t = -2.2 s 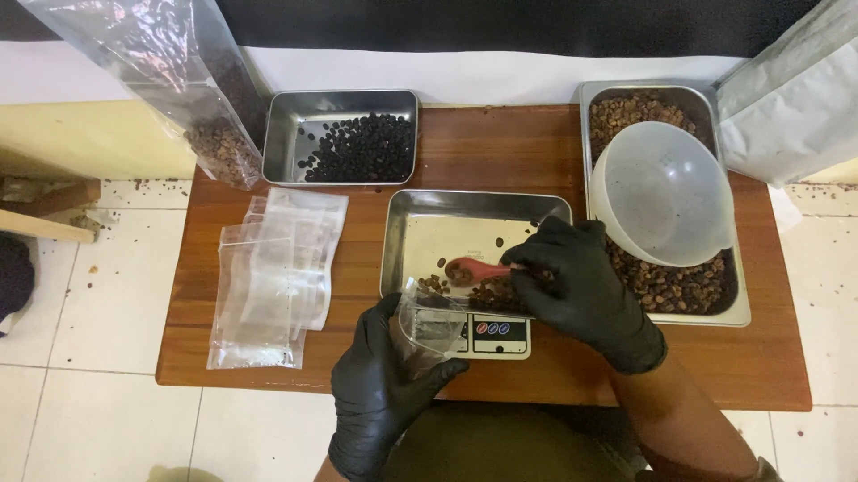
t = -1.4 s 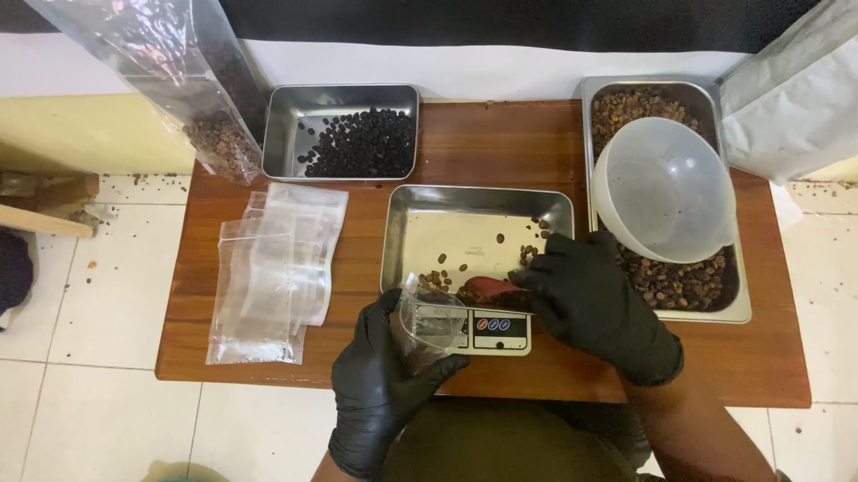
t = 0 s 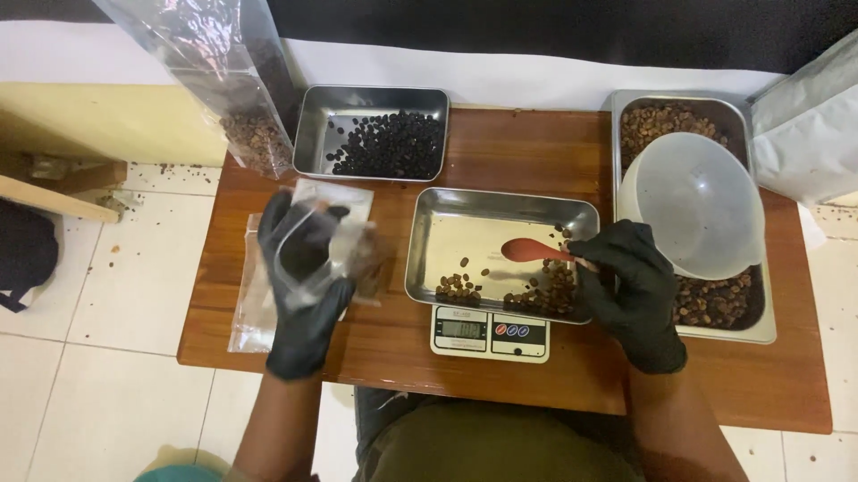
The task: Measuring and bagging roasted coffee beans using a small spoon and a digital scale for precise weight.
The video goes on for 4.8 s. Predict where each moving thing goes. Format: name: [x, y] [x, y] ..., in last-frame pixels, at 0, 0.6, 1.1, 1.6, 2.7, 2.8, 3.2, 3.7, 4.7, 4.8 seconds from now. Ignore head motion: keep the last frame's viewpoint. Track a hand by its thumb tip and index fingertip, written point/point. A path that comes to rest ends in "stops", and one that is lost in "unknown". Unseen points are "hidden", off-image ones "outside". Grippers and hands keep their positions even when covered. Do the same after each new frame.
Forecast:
small red spoon: [547, 252] [533, 258] [539, 256] [546, 267] [560, 296] [557, 303] [547, 329] [526, 325] [504, 229] [481, 207]
small open zip bag with coffee beans: [328, 254] [362, 231] [356, 224] stops
left hand: [359, 265]/[318, 193] [401, 259]/[353, 187] [374, 322]/[381, 306] [435, 294]/[439, 285] [410, 275]/[414, 253] [410, 272]/[425, 267] [405, 271]/[414, 251] [416, 281]/[419, 267] [407, 275]/[422, 262] [408, 276]/[424, 272]
right hand: [572, 259]/[576, 240] [563, 263]/[558, 244] [579, 262]/[568, 250] [575, 277]/[569, 265] [603, 301]/[584, 286] [595, 307]/[579, 297] [577, 343]/[563, 331] [541, 336]/[535, 328] [543, 221]/[529, 211] [527, 193]/[510, 194]

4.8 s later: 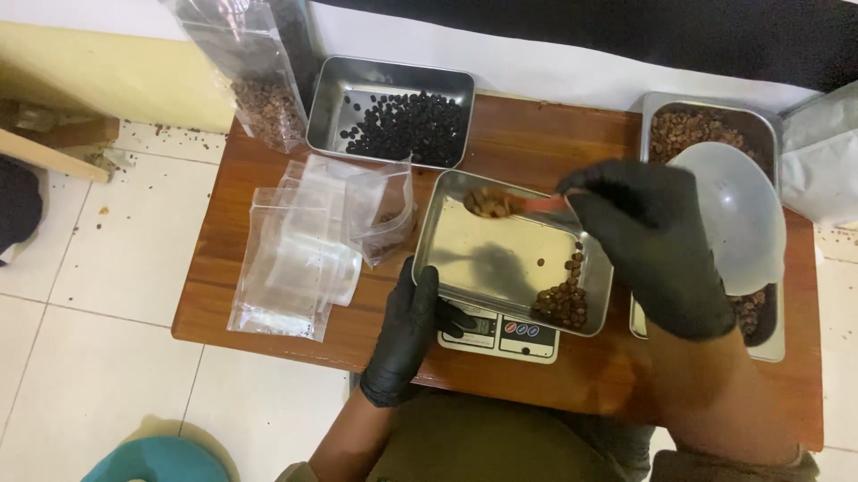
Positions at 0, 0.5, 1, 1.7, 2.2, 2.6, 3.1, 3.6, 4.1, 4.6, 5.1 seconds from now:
small red spoon: [523, 205] [396, 183] [584, 212] [589, 228] [563, 219] [550, 252] [540, 268] [541, 257] [551, 217] [454, 167] hidden
steel weighing tray with brown beans: [515, 252] [510, 263] [525, 255] [500, 227] [500, 226] [501, 214] [497, 209] [492, 210] [494, 218] [501, 222] [500, 227]
left hand: [433, 269]/[444, 265] [437, 265]/[450, 257] [443, 277]/[448, 257] [423, 283]/[406, 233] [437, 280]/[415, 229] [443, 273]/[408, 212] [452, 273]/[411, 211] [455, 269]/[402, 217] [453, 270]/[400, 225] [444, 280]/[413, 233] [445, 279]/[414, 232]
right hand: [577, 195]/[555, 194] [424, 165]/[453, 174] [629, 228]/[604, 206] [644, 253]/[632, 237] [606, 239]/[593, 231] [591, 269]/[573, 255] [563, 277]/[554, 273] [563, 247]/[552, 243] [590, 202]/[581, 198] [496, 125]/[490, 160] [369, 184]/[384, 195]

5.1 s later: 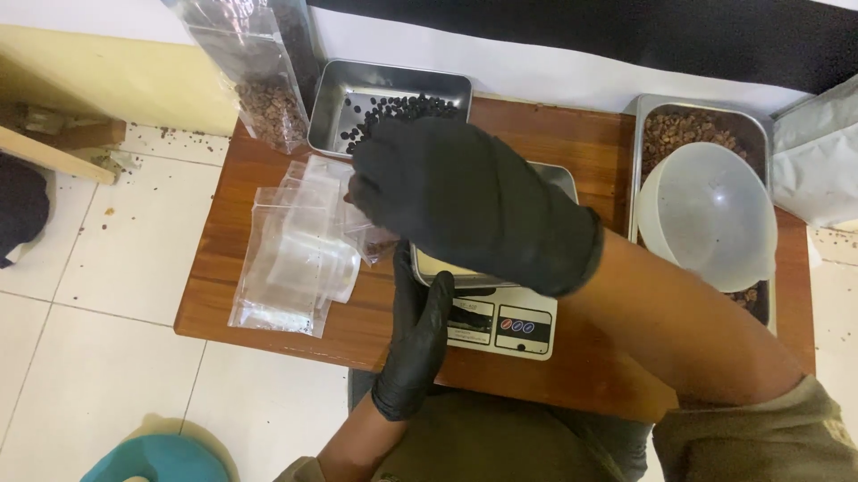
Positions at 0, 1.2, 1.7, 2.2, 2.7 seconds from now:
small red spoon: hidden [555, 252] [528, 269] [483, 284] [481, 285]
left hand: [441, 273]/[412, 229] [452, 292]/[402, 229] [467, 296]/[417, 228] [463, 294]/[417, 232] [471, 297]/[417, 237]
right hand: [366, 178]/[381, 189] [602, 268]/[584, 251] [564, 284]/[554, 274] [515, 288]/[505, 286] [507, 292]/[497, 300]

